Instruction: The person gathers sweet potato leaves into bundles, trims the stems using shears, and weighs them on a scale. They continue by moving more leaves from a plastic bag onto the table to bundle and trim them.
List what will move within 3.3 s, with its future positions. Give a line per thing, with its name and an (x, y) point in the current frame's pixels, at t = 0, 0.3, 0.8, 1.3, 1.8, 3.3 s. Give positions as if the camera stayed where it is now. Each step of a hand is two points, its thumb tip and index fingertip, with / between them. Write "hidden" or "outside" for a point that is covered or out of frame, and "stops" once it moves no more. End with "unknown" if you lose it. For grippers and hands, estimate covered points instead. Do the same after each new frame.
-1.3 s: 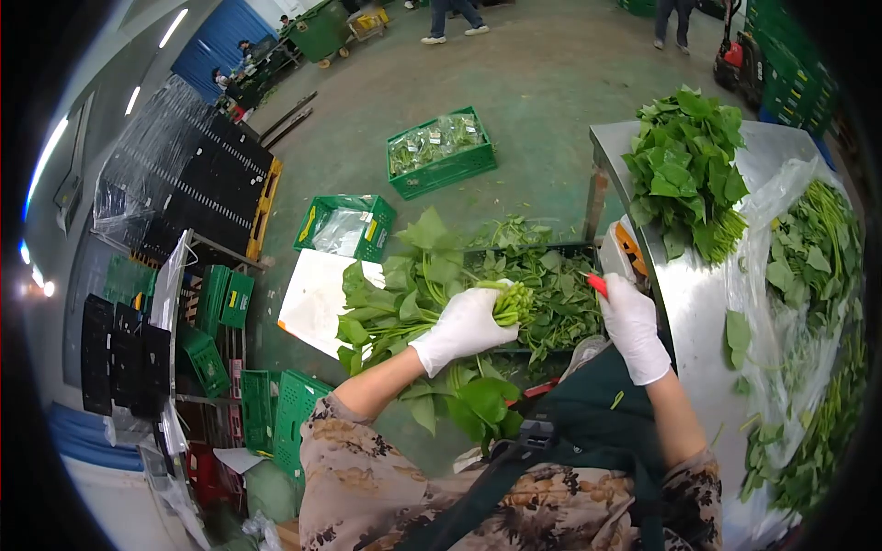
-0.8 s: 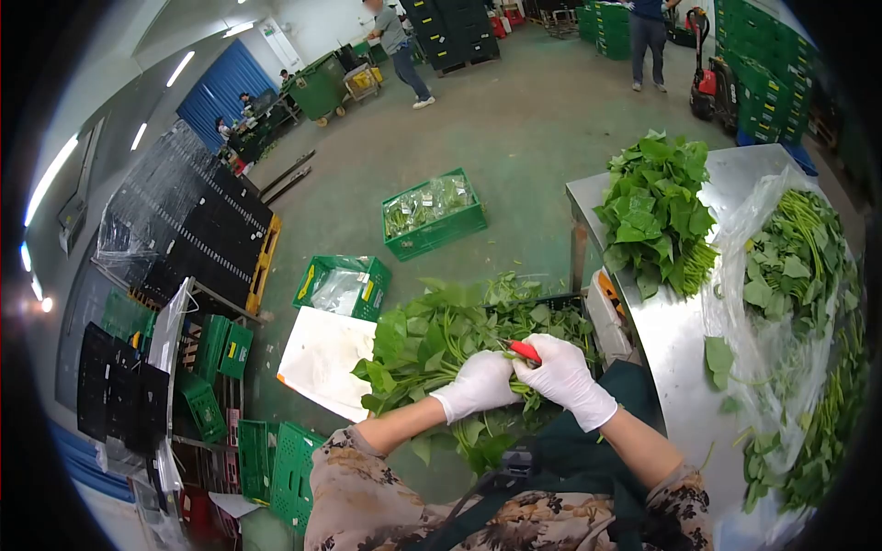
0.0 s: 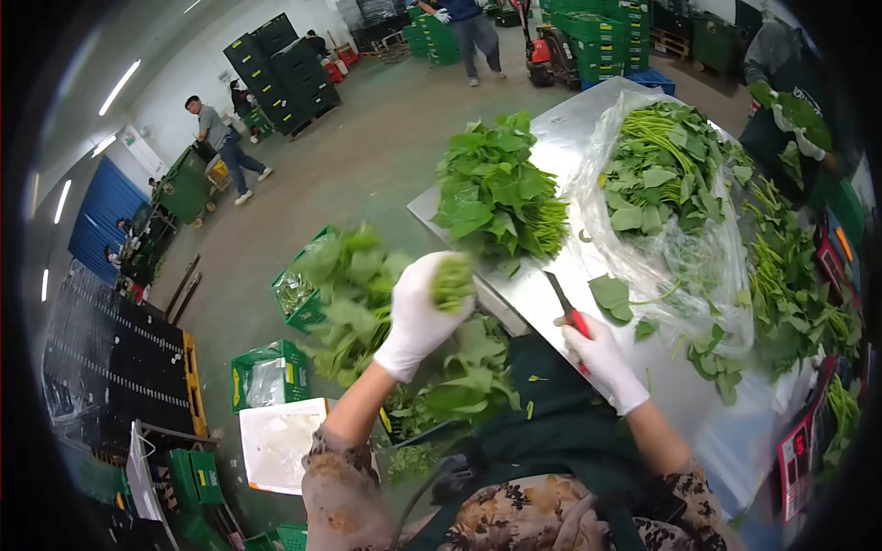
bundle of sweet potato leaves: (383, 306) (486, 222) (478, 248) (476, 235) (489, 222) (520, 196)
red-handled knife: (571, 311) (682, 343) (698, 367) hidden hidden hidden
pile of trimmed sweet potato leaves: (499, 190) (499, 190) (499, 190) (495, 168) (509, 161) (554, 159)
left hand: (464, 288)/(458, 263) (543, 275)/(558, 263) (544, 288)/(556, 276) (544, 267)/(547, 262) (546, 262)/(547, 254) (510, 222)/(508, 172)
right hand: (563, 329)/(557, 328) (675, 358)/(675, 353) (673, 316)/(680, 298) (520, 170)/(523, 154) (550, 176)/(547, 166) (559, 277)/(558, 257)

